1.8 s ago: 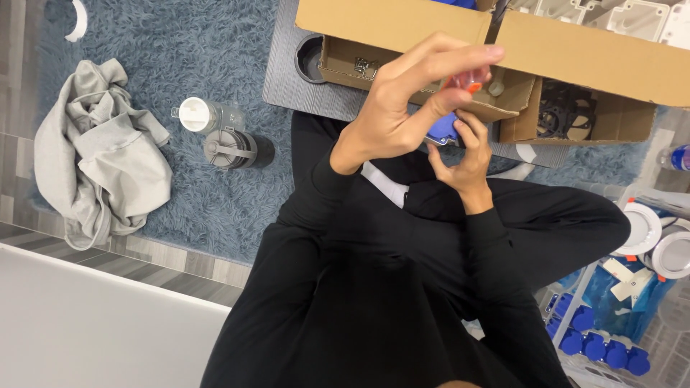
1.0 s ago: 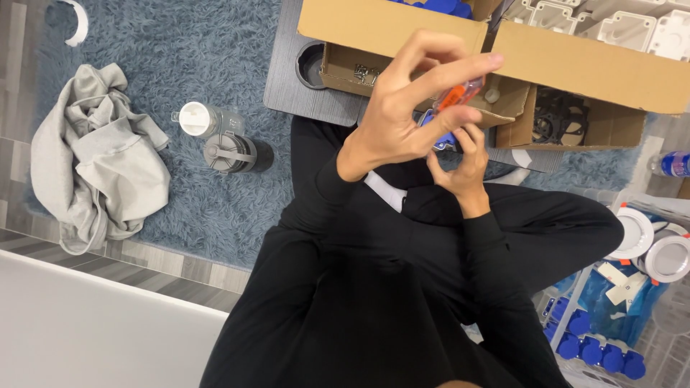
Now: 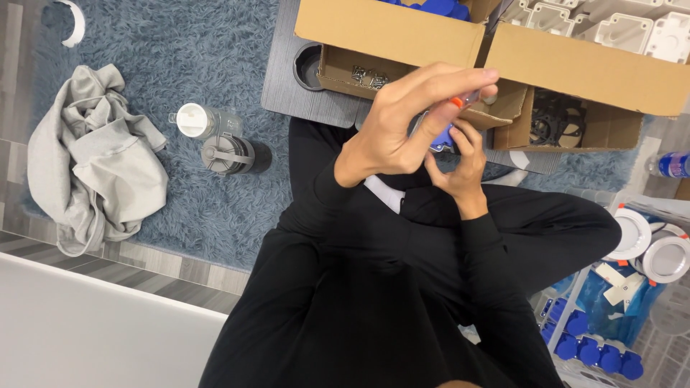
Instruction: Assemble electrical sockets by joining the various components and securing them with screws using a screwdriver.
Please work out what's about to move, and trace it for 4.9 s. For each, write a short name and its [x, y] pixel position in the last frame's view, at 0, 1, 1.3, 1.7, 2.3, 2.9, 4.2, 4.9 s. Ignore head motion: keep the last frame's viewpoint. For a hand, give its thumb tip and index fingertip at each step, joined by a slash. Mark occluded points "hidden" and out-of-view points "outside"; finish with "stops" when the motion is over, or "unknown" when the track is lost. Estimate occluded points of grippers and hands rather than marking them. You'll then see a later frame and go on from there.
left hand: [457, 108]/[489, 77] [453, 103]/[489, 77] [478, 108]/[489, 74] [476, 113]/[487, 67] [478, 110]/[483, 64] [468, 100]/[485, 68] [473, 110]/[482, 65] [450, 110]/[481, 79]

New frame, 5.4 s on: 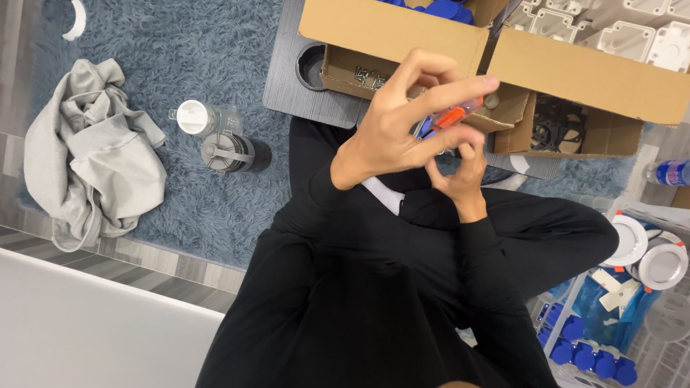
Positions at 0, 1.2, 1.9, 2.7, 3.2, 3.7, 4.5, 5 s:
orange-handled screwdriver: [450, 116] [461, 101] [449, 111] [456, 112] [450, 117] [451, 117] [332, 105] [328, 103]
left hand: [478, 127]/[485, 83] [453, 106]/[484, 75] [479, 127]/[484, 75] [453, 115]/[479, 84] [465, 136]/[472, 83] [466, 138]/[474, 82] [347, 117]/[279, 89] [336, 108]/[291, 103]
right hand: [431, 150]/[458, 137] [429, 150]/[454, 134] [431, 152]/[456, 136] [429, 152]/[454, 136] [429, 153]/[456, 137] [430, 152]/[456, 135] [427, 156]/[452, 142] [426, 164]/[452, 150]

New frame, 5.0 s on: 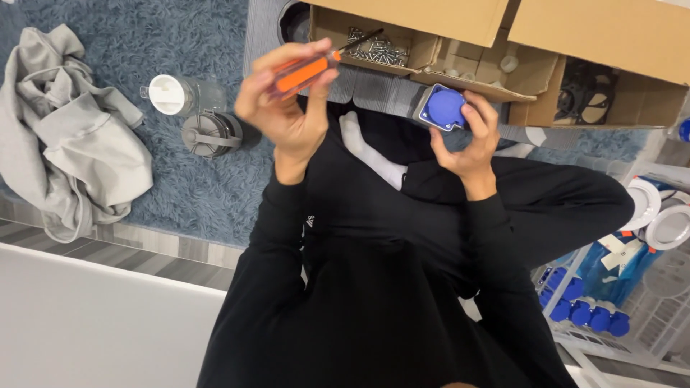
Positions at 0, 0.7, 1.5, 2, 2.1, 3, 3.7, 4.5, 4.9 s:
orange-handled screwdriver: [318, 66] [323, 74] [316, 135] [278, 93] [274, 80] [300, 96] [323, 102] [290, 98] [306, 85]
small metal screw: hidden hidden hidden hidden hidden [430, 86] [441, 112] [411, 102] [405, 94]
left hand: [328, 70]/[270, 70] [335, 80]/[270, 85] [327, 146]/[238, 144] [293, 103]/[183, 116] [290, 83]/[182, 99] [296, 100]/[202, 83] [321, 105]/[235, 79] [297, 105]/[194, 83] [323, 91]/[219, 61]
right hand: [433, 126]/[465, 110] [431, 125]/[463, 100] [427, 88]/[434, 73] [407, 27]/[399, 16] [403, 22]/[395, 6] [443, 89]/[449, 86] [445, 117]/[457, 113] [437, 114]/[449, 105] [420, 108]/[428, 109]

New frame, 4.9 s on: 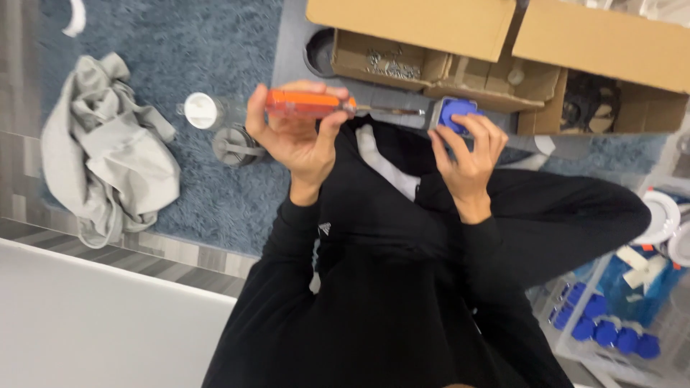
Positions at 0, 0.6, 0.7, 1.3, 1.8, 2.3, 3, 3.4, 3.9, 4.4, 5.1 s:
orange-handled screwdriver: [329, 105] [395, 87] [410, 83] [486, 57] [479, 57] [481, 57] [483, 63] [481, 58] [478, 62] [480, 74] [484, 71]
electrical socket with blue cap: [455, 116] [453, 127] [455, 128] [461, 129] stops
left hand: [344, 110]/[256, 85] [427, 98]/[405, 73] [439, 101]/[415, 61] [503, 75]/[516, 38] [494, 70]/[514, 27] [488, 67]/[517, 25] [475, 64]/[514, 20] [490, 70]/[513, 23] [500, 81]/[511, 28] [502, 100]/[518, 44] [482, 60]/[522, 22]
right hand: [431, 128]/[439, 129] [438, 138]/[446, 148] [438, 139]/[448, 148] stops

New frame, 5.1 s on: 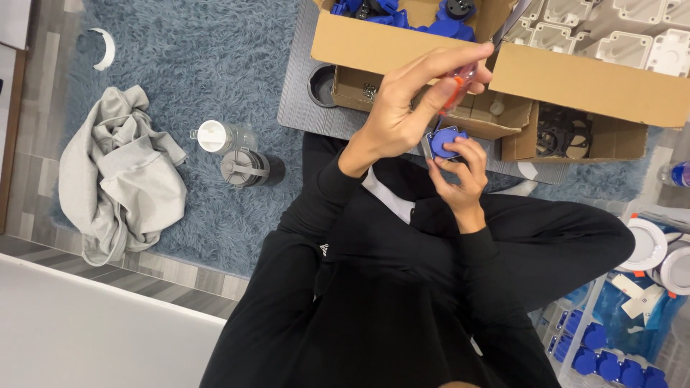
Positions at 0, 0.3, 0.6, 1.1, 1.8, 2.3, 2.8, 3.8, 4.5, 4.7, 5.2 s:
left hand: [455, 81]/[484, 51] [480, 100]/[486, 60] [459, 85]/[486, 56] [461, 88]/[491, 59] [478, 106]/[486, 58] [480, 111]/[487, 59] [469, 101]/[487, 64] [449, 89]/[479, 58] [472, 114]/[483, 63] [471, 101]/[482, 59] [477, 103]/[485, 57]

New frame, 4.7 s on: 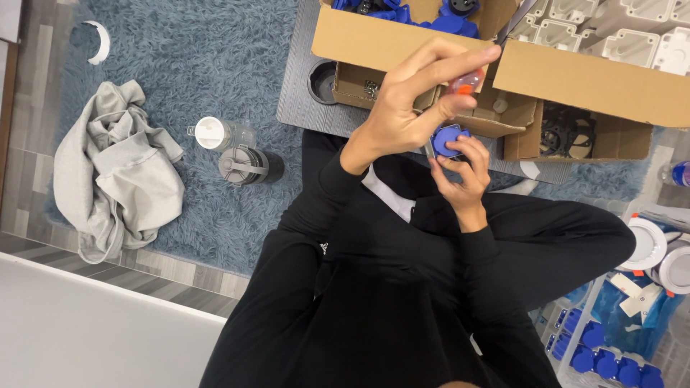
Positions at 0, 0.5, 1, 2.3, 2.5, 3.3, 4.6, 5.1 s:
left hand: [475, 98]/[487, 55] [481, 100]/[491, 53] [482, 97]/[487, 56] [458, 82]/[493, 57] [482, 100]/[489, 55] [477, 95]/[492, 55] [462, 82]/[497, 54] [462, 80]/[496, 57]

